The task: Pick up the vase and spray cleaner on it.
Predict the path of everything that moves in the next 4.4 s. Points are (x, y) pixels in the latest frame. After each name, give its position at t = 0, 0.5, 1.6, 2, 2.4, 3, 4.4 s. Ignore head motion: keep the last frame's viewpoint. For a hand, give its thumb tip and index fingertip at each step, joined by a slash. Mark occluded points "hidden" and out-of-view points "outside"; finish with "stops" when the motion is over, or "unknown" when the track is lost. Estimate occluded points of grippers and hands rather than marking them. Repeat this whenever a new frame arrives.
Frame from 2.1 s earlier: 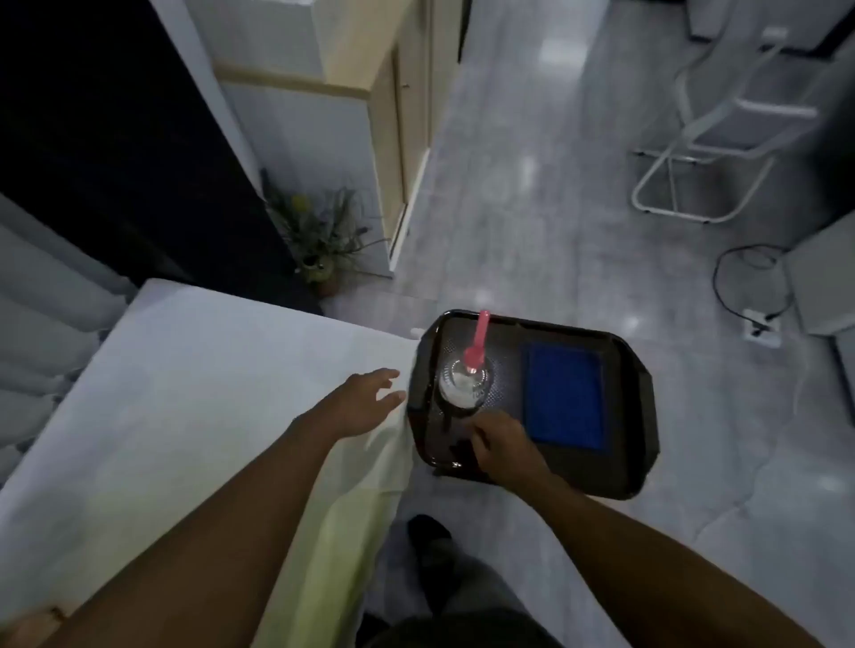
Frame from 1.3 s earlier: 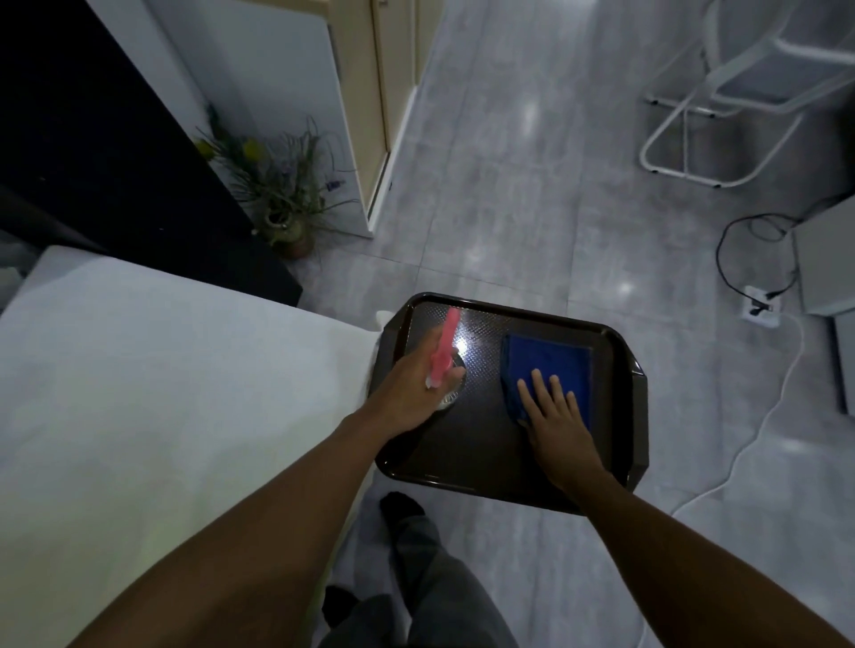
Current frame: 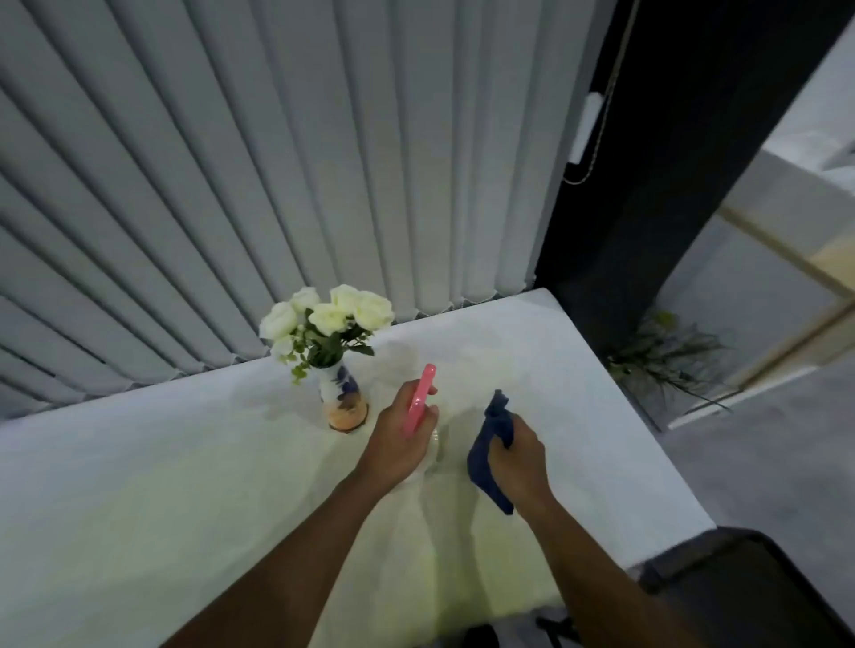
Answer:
clear spray bottle with pink nozzle: (417, 425) (288, 477) (218, 514) (196, 490) (185, 494) (174, 490) (224, 467)
dark blue cloth: (490, 452) (380, 490) (368, 507) stops
blue and white vase with white roses: (341, 394) (341, 394) (308, 367) (297, 303) (305, 299) (305, 312) (288, 311)
left hand: (427, 407)/(434, 387) (295, 440)/(295, 424) (233, 455)/(250, 467) (198, 400)/(230, 425) (157, 414)/(215, 436) (139, 417)/(194, 395) (264, 412)/(254, 419)
right hand: (494, 442)/(485, 432) (346, 550)/(369, 521) (227, 327)/(258, 321) (194, 248)/(236, 243) (203, 248)/(244, 235) (210, 271)/(245, 262) (174, 267)/(221, 251)

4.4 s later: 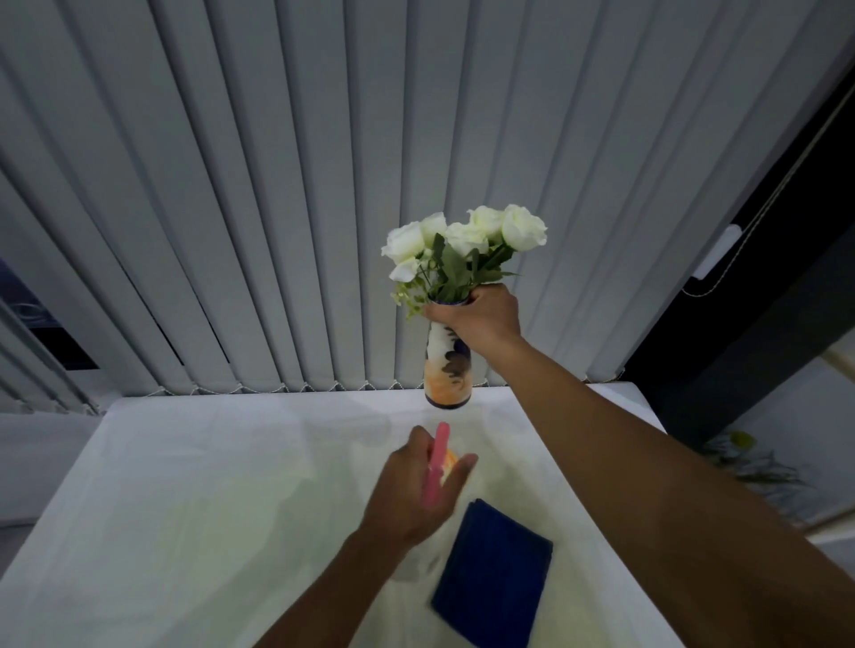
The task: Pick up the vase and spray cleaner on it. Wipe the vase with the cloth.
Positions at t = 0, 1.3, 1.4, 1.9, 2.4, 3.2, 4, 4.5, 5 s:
clear spray bottle with pink nozzle: (427, 497) (398, 495) (392, 488) (363, 495) stops
dark blue cloth: (493, 575) (493, 575) (493, 575) (493, 575) (493, 575) (493, 575) (550, 430) (460, 370) (488, 450)
blue and white vase with white roses: (449, 358) (457, 389) (456, 399) (443, 442) (444, 447) (454, 442) (460, 413) (452, 360) (465, 360)
left hand: (475, 456)/(446, 457) (426, 457)/(401, 449) (418, 459)/(393, 443) (379, 483)/(369, 449) (396, 480)/(389, 454) (460, 430)/(454, 425) (464, 352)/(450, 352) (464, 283)/(457, 298) (470, 276)/(459, 287)
right hand: (419, 305)/(445, 299) (438, 347)/(458, 343) (439, 364)/(458, 358) (429, 413)/(448, 400) (424, 428)/(439, 416) (447, 622)/(469, 542) (553, 404)/(556, 401) (475, 404)/(456, 354) (496, 473)/(475, 441)

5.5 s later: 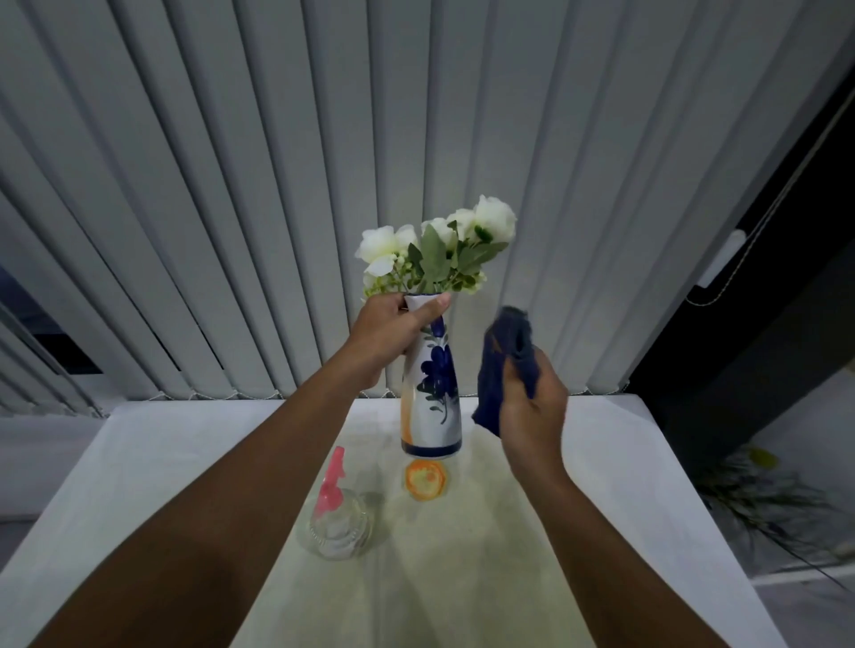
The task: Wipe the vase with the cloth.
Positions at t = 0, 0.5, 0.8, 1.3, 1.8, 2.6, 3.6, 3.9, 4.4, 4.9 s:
dark blue cloth: (505, 370) (414, 451) (442, 491) (455, 492) (470, 495) (442, 472) (474, 486) (475, 471) (489, 487) (458, 391)
blue and white vase with white roses: (430, 378) (420, 369) (412, 378) (434, 392) (439, 387) (424, 374) (421, 373) (432, 387) (439, 398) (443, 403)
left hand: (449, 294)/(443, 307) (437, 289)/(434, 308) (425, 295)/(421, 306) (443, 318)/(445, 320) (451, 309)/(444, 310) (425, 301)/(431, 314) (405, 301)/(422, 310) (426, 311)/(440, 317) (443, 337)/(443, 328) (444, 337)/(452, 328)
right hand: (503, 366)/(495, 339) (426, 478)/(407, 471) (474, 507)/(444, 478) (473, 466)/(458, 465) (487, 473)/(474, 473) (448, 490)/(435, 453) (471, 483)/(458, 468) (484, 457)/(472, 450) (497, 475)/(492, 470) (483, 443)/(462, 371)

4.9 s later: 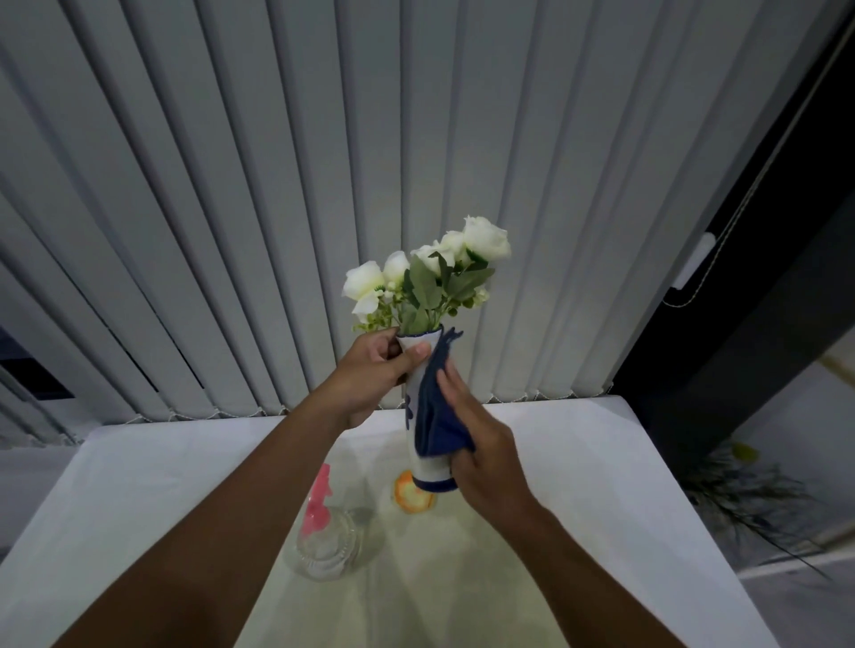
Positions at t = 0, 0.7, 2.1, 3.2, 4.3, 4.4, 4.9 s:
dark blue cloth: (440, 401) (459, 386) (446, 524) (441, 503) (462, 491) (465, 490) (468, 513)
blue and white vase with white roses: (425, 414) (421, 408) (426, 405) (420, 396) (430, 405) (431, 406) (416, 422)
left hand: (424, 347)/(431, 338) (418, 336)/(426, 332) (429, 333)/(426, 334) (416, 330)/(421, 330) (421, 342)/(432, 333) (428, 342)/(438, 333) (438, 353)/(438, 356)
right hand: (467, 452)/(442, 381) (466, 432)/(462, 367) (458, 503)/(445, 502) (450, 523)/(443, 481) (478, 467)/(464, 456) (483, 468)/(469, 455) (485, 491)/(471, 495)

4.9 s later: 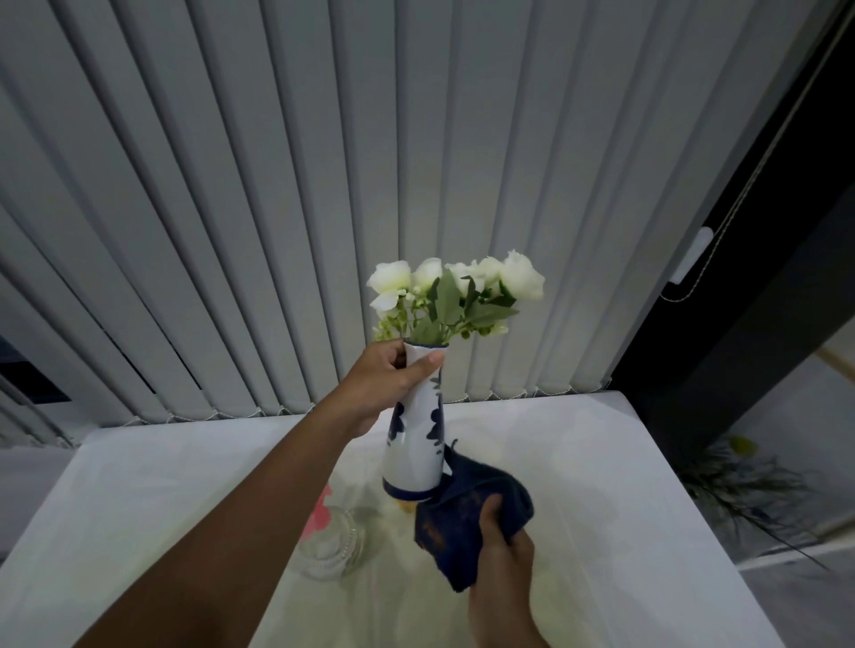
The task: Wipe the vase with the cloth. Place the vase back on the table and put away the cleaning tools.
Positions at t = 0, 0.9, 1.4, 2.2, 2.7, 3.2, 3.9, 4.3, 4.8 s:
dark blue cloth: (469, 514) (457, 491) (500, 478) (436, 414) (444, 516) (464, 556) (470, 571) (466, 568) (425, 560)
blue and white vase with white roses: (417, 424) (425, 407) (414, 404) (421, 410) (426, 407) (421, 451) (418, 464) (405, 470) (405, 470)
left hand: (438, 354)/(438, 357) (417, 334)/(427, 329) (419, 322)/(431, 341) (438, 335)/(438, 355) (429, 364)/(427, 352) (434, 440)/(429, 419) (428, 454)/(420, 432) (412, 449)/(400, 442) (307, 544)/(321, 497)
right hand: (486, 493)/(472, 496) (475, 461)/(457, 455) (518, 449)/(498, 459) (435, 454)/(414, 397) (468, 546)/(437, 507) (486, 567)/(461, 536) (495, 595)/(467, 552) (484, 590)/(460, 556) (442, 578)/(420, 546)

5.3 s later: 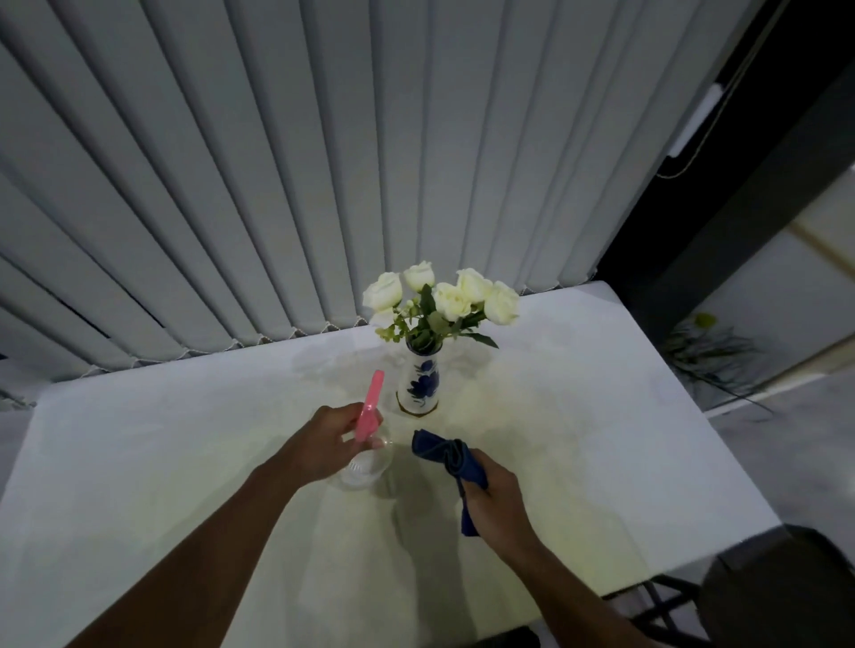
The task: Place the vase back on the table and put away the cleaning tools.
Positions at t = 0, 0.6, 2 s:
clear spray bottle with pink nozzle: (365, 441) (618, 482) outside
dark blue cloth: (453, 468) (682, 522) outside
left hand: (374, 442)/(379, 430) (638, 485)/(647, 482) outside
right hand: (473, 479)/(452, 458) (706, 539)/(695, 521) outside

